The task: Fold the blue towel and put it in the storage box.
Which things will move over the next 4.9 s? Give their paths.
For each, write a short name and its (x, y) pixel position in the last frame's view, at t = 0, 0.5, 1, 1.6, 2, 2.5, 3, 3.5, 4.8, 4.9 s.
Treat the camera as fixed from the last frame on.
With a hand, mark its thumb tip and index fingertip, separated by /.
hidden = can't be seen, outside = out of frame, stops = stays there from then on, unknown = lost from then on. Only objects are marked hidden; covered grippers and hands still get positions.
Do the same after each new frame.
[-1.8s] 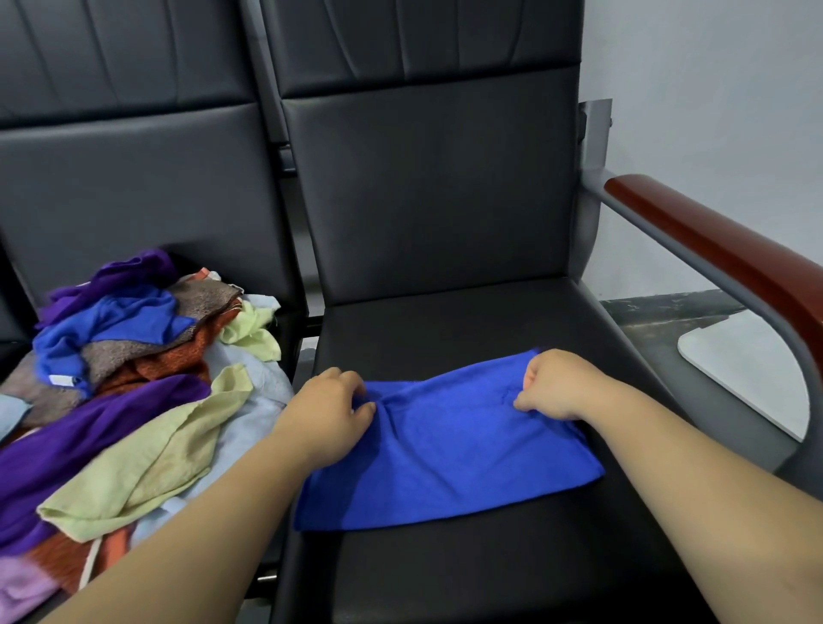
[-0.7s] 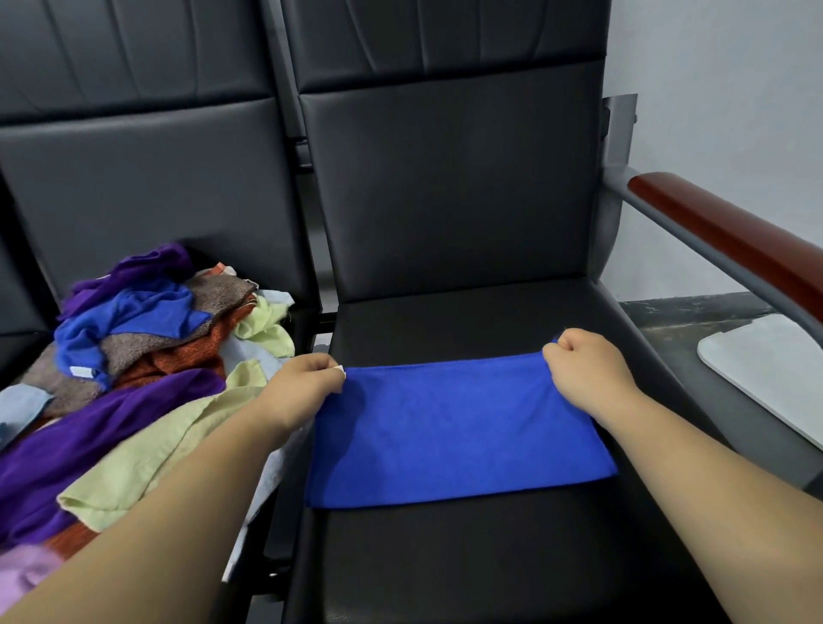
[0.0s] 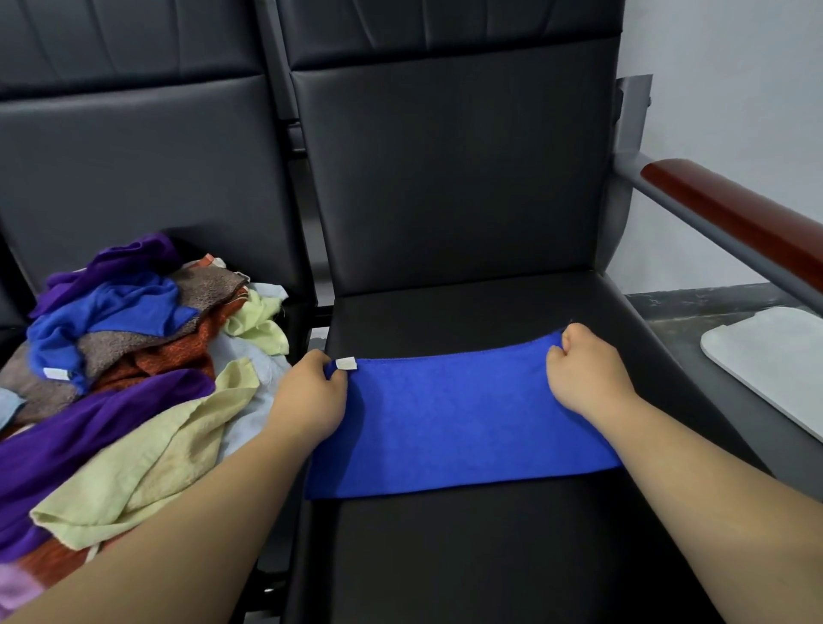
blue towel: (457, 419) (459, 420) (466, 419) (460, 422) (448, 405) (464, 491) (448, 436) (445, 439) (703, 375) outside
left hand: (336, 364)/(332, 378) (379, 390)/(341, 363) (463, 434)/(442, 426) (445, 508)/(470, 472) (427, 468)/(425, 474) (362, 447)/(359, 449) (369, 378)/(368, 384) (409, 428)/(398, 390) (574, 323)/(550, 322) (728, 354)/(698, 346)
right hand: (562, 346)/(563, 358) (536, 359)/(563, 339) (549, 405)/(544, 402) (520, 473)/(523, 471) (507, 499)/(519, 478) (511, 431)/(510, 429) (490, 375)/(490, 384) (476, 414)/(484, 398) (756, 323)/(752, 321) outside

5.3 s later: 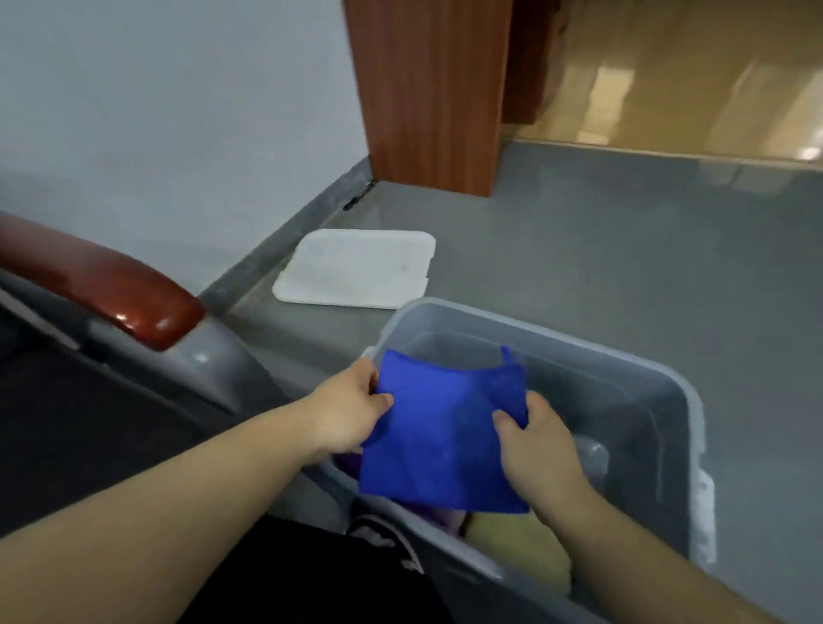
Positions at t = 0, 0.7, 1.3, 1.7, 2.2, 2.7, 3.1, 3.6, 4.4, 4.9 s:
blue towel: (445, 431) (553, 549) hidden hidden hidden hidden hidden hidden hidden hidden
left hand: (385, 391)/(377, 395) (433, 440)/(420, 414) outside unknown
right hand: (502, 411)/(496, 413) (493, 459)/(505, 429) outside unknown

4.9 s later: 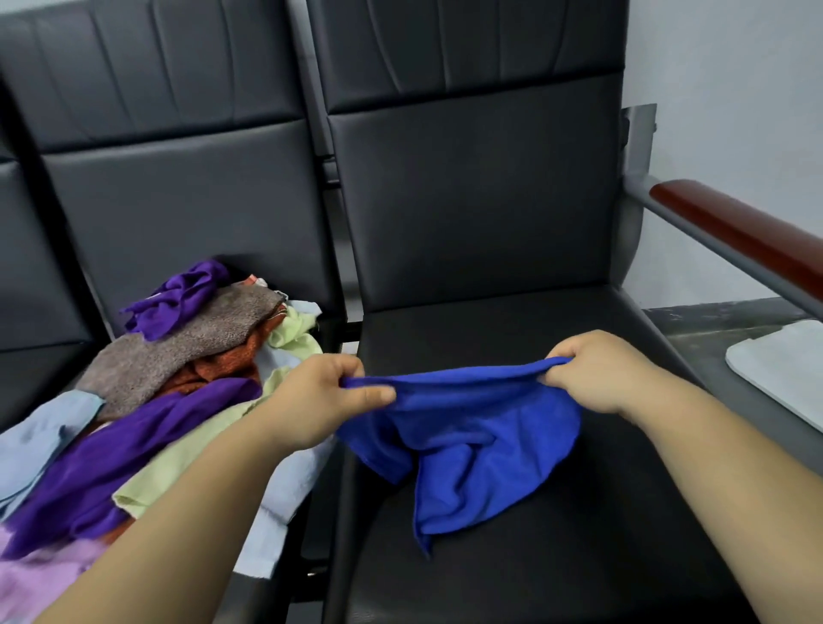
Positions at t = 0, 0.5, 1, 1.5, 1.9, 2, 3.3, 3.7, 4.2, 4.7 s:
blue towel: (469, 437) (443, 387) (462, 315) (472, 450) (474, 439) (474, 435) (477, 426) (481, 428) (477, 427) (468, 427)
left hand: (390, 389)/(349, 396) (344, 375)/(352, 377) (330, 316)/(354, 317) (361, 447)/(349, 463) (369, 389)/(359, 413) (365, 381)/(361, 405) (463, 430)/(446, 391) (469, 457)/(450, 389) (470, 467)/(446, 388) (495, 449)/(472, 398)
right hand: (547, 376)/(550, 389) (524, 330)/(513, 319) (595, 288)/(573, 298) (595, 446)/(606, 448) (583, 382)/(602, 396) (582, 376)/(599, 390) (590, 387)/(603, 382) (579, 384)/(573, 382) (587, 383)/(590, 373) (603, 424)/(609, 427)

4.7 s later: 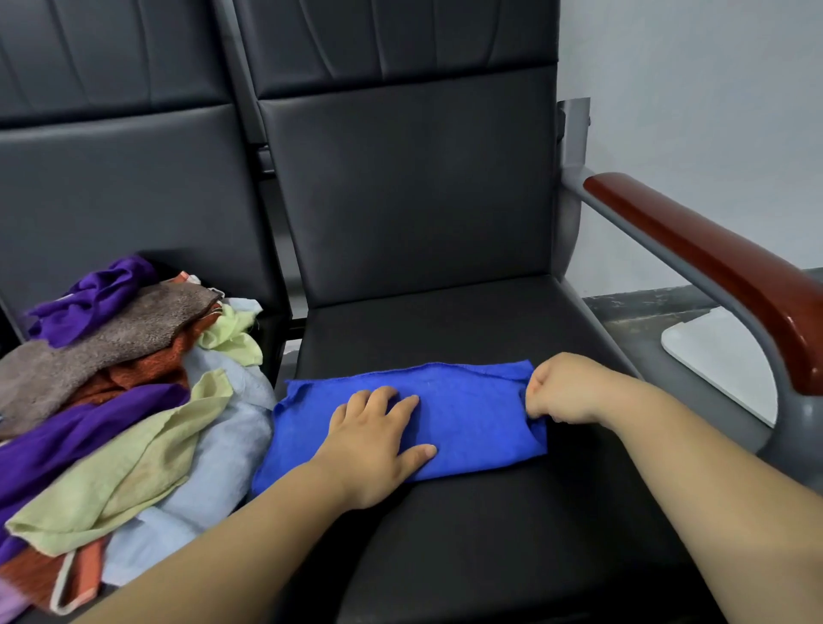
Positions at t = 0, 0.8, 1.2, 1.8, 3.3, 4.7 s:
blue towel: (411, 422) (415, 429) (423, 432) (422, 430) (417, 409) (403, 489)
left hand: (432, 444)/(413, 394) (459, 457)/(455, 411) (461, 464)/(457, 411) (463, 465)/(457, 412) (431, 432)/(403, 418) (308, 468)/(312, 458)
right hand: (537, 412)/(543, 415) (551, 451)/(551, 450) (589, 444)/(573, 446) (561, 445)/(570, 423) (526, 415)/(533, 395) (446, 454)/(438, 434)

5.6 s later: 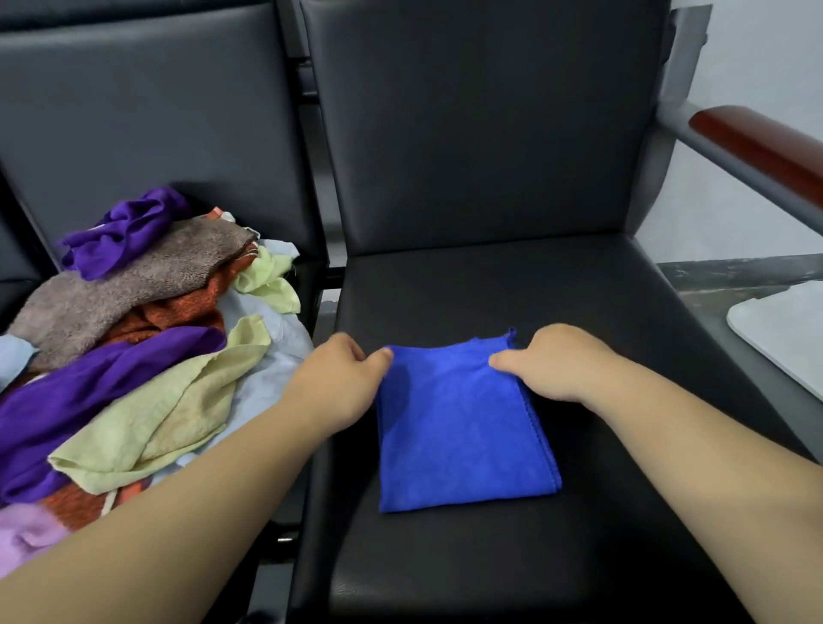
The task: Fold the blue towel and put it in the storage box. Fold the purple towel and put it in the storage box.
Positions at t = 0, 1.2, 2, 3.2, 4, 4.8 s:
blue towel: (460, 425) outside outside hidden hidden hidden
purple towel: (125, 233) hidden hidden (85, 226) (219, 319) (444, 427)
left hand: (386, 350)/(362, 371) outside outside (76, 314)/(50, 279) (171, 326)/(178, 306) (386, 351)/(387, 345)
right hand: (500, 357)/(535, 375) outside outside (91, 264)/(96, 232) (228, 230)/(215, 243) (558, 339)/(554, 308)

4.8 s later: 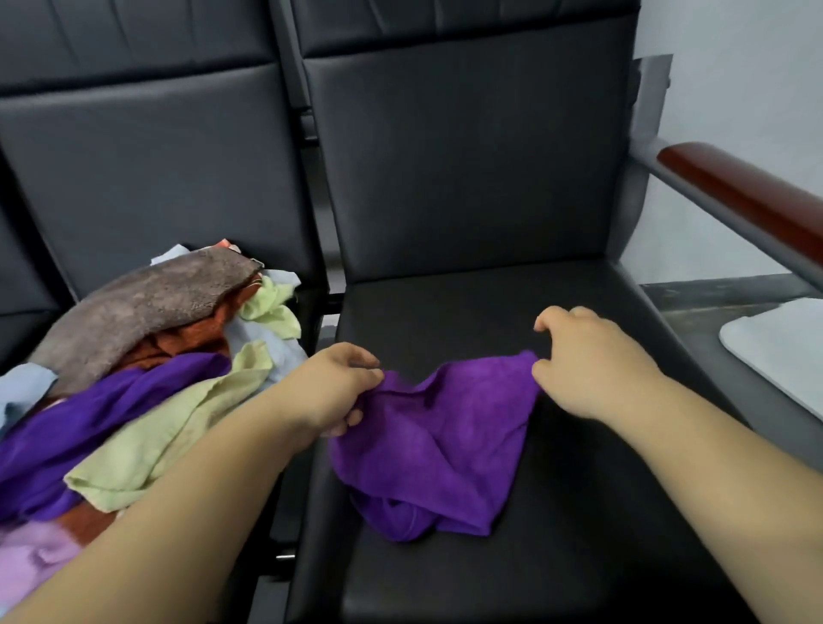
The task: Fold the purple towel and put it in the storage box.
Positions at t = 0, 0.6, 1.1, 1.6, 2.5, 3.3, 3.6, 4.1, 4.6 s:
purple towel: (435, 444) (417, 444) (427, 423) (417, 404) (426, 238) (452, 420) (464, 402) (469, 401) (467, 394)
left hand: (379, 372)/(381, 367) (372, 397)/(364, 374) (324, 344)/(329, 364) (295, 333)/(306, 335) (281, 250)/(309, 253) (337, 387)/(333, 403) (350, 350)/(355, 360) (364, 341)/(367, 351) (375, 329)/(361, 344)
right hand: (539, 359)/(535, 330) (421, 363)/(442, 372) (487, 378)/(518, 372) (494, 354)/(487, 346) (560, 225)/(551, 206) (549, 422)/(533, 398) (570, 384)/(558, 368) (556, 340)/(567, 361) (568, 334)/(574, 348)

